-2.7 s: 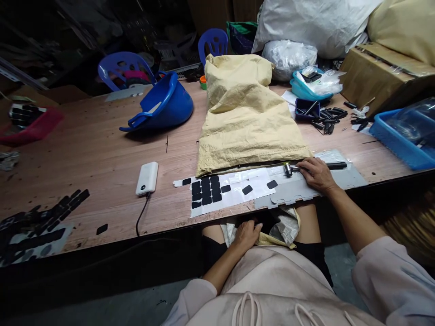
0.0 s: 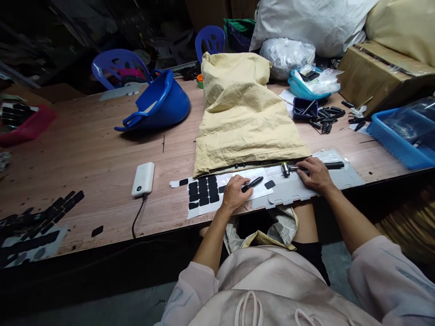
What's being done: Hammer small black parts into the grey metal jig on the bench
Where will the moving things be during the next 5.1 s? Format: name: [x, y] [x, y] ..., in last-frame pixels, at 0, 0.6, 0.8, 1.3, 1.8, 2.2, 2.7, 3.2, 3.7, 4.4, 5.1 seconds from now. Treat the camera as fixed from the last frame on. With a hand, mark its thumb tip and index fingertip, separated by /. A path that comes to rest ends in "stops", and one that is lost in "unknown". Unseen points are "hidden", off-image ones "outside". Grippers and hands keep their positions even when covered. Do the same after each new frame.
small hammer with black handle: [312, 168] [306, 176] [293, 184] [291, 183] [308, 172] [313, 167] stops
slim black plastic part: [253, 184] [256, 183] [256, 183] [256, 183] [256, 184] [256, 183] [261, 221] hidden hidden hidden hidden
left hand: [250, 187]/[252, 181] [257, 186]/[257, 182] [257, 186]/[257, 182] [257, 185]/[257, 182] [256, 186]/[256, 183] [257, 185]/[255, 182] [259, 224]/[261, 225] [260, 234]/[261, 233] [260, 174]/[262, 174] [258, 156]/[255, 157] [259, 165]/[254, 167]
right hand: [298, 170]/[294, 166] [291, 174]/[285, 171] [279, 181]/[270, 173] [279, 182]/[266, 174] [292, 172]/[287, 169] [300, 169]/[296, 166] stops

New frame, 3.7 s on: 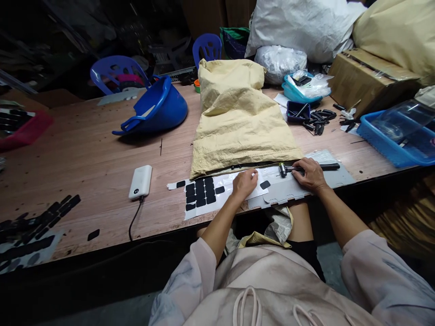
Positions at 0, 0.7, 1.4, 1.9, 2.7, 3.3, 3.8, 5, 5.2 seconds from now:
small hammer with black handle: [309, 168] [309, 169] [309, 168] [309, 168] [284, 190] [297, 178] [307, 166] [319, 164] [319, 165]
slim black plastic part: hidden hidden [251, 168] [252, 188] [250, 188] [253, 188] [253, 189] hidden hidden
left hand: [256, 175]/[258, 175] [253, 158]/[251, 159] [255, 166]/[250, 168] [252, 191]/[252, 187] [255, 190]/[254, 188] [254, 191]/[254, 187] [254, 192]/[254, 188] [260, 211]/[263, 212] [250, 175]/[252, 173]
right hand: [293, 170]/[294, 169] [293, 171]/[293, 169] [293, 170]/[293, 169] [293, 170]/[293, 168] [266, 188]/[258, 184] [281, 177]/[275, 171] [294, 169]/[290, 167] [306, 168]/[303, 166] [306, 168]/[303, 166]

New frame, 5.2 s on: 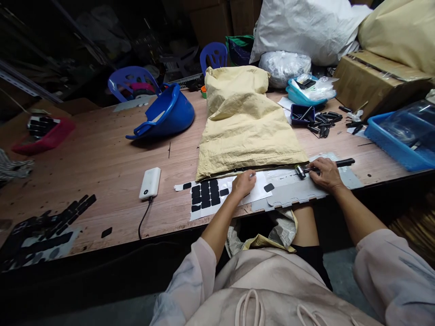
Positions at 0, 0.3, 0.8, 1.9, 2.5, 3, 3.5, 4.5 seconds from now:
small hammer with black handle: [324, 168] [324, 167] [324, 167] [295, 191] [290, 192] [318, 170] stops
slim black plastic part: hidden hidden hidden [256, 188] [255, 187] [257, 188] [273, 227] hidden
left hand: [254, 178]/[256, 176] [240, 155]/[244, 146] [248, 165]/[245, 165] [256, 190]/[256, 186] [256, 189]/[257, 186] [257, 191]/[257, 186] [269, 230]/[271, 225] [230, 175]/[229, 172]
right hand: [311, 171]/[308, 169] [310, 171]/[307, 169] [310, 171]/[308, 170] [277, 185]/[271, 182] [272, 186]/[266, 183] [300, 172]/[298, 171] [303, 170]/[301, 169] [303, 171]/[301, 169]

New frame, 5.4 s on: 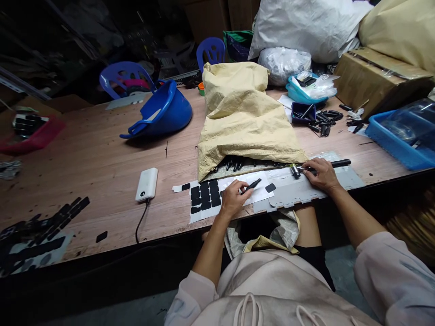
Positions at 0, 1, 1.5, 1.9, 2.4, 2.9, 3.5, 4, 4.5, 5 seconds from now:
small hammer with black handle: [319, 167] [289, 187] [290, 189] [307, 180] [312, 173] [314, 173] [313, 172] [313, 174] [311, 178] [283, 191]
slim black plastic part: [251, 186] [258, 187] [258, 187] [257, 188] [268, 213] hidden hidden hidden hidden hidden
left hand: [249, 190]/[248, 188] [256, 191]/[257, 187] [256, 191]/[256, 187] [256, 191]/[257, 188] [263, 215]/[266, 211] [264, 220]/[266, 216] [245, 163]/[243, 166] [251, 192]/[251, 190] stops
right hand: [304, 170]/[302, 168] [269, 182]/[262, 177] [268, 182]/[263, 180] [284, 175]/[280, 172] [295, 175]/[292, 174] [295, 175]/[292, 174] [295, 175]/[293, 174] [294, 176]/[292, 174] [291, 176]/[285, 172] [264, 187]/[254, 182]

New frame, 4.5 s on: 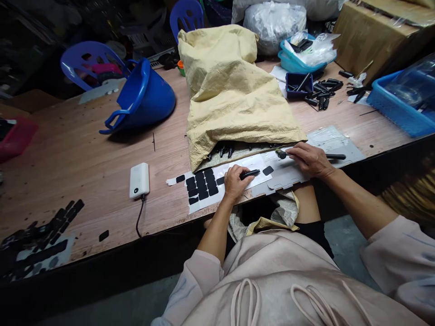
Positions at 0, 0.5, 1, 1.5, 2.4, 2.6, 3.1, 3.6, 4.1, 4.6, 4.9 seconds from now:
small hammer with black handle: [310, 156] [281, 172] [293, 167] [307, 149] [306, 148] [307, 148] [306, 149] [307, 148] [289, 168] [290, 168] [300, 157]
slim black plastic part: hidden hidden hidden hidden hidden [231, 153] [231, 154] [253, 173] stops
left hand: [250, 177]/[250, 173] [252, 176]/[249, 174] [252, 176]/[250, 173] [251, 176]/[250, 173] [260, 191]/[262, 190] [232, 152]/[232, 153] [233, 155]/[231, 157] [254, 176]/[253, 173] stops
right hand: [289, 156]/[282, 152] [262, 170]/[251, 166] [271, 164]/[263, 160] [289, 153]/[283, 152] [289, 153]/[283, 152] [288, 153]/[283, 152] [289, 153]/[284, 152] [289, 153]/[285, 152] [268, 167]/[258, 161] [270, 168]/[259, 162] [280, 159]/[272, 153]

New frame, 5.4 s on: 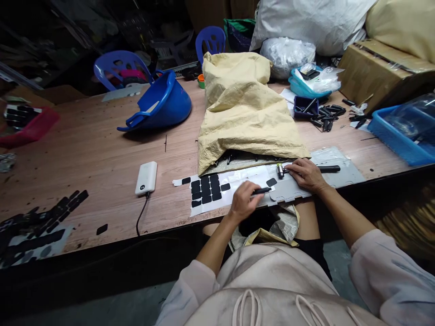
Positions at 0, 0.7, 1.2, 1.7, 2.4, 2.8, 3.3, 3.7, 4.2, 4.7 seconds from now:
small hammer with black handle: [308, 169] [309, 170] [309, 169] [309, 170] [309, 169] [307, 175] [290, 190] [286, 187] [291, 190] [300, 195]
slim black plastic part: hidden hidden [218, 161] [233, 175] [258, 179] stops
left hand: [263, 194]/[263, 192] [259, 197]/[258, 202] [221, 162]/[216, 161] [235, 176]/[233, 175] [256, 182]/[256, 180] [257, 184]/[257, 180] [259, 184]/[256, 180] [259, 183]/[257, 181] [259, 184]/[258, 181] [253, 186]/[256, 179]
right hand: [290, 170]/[284, 167] [290, 170]/[285, 167] [290, 170]/[286, 167] [290, 170]/[286, 167] [291, 170]/[287, 167] [290, 169]/[284, 164] [270, 183]/[263, 178] [271, 181]/[261, 174] [274, 183]/[265, 177] [285, 176]/[282, 172]

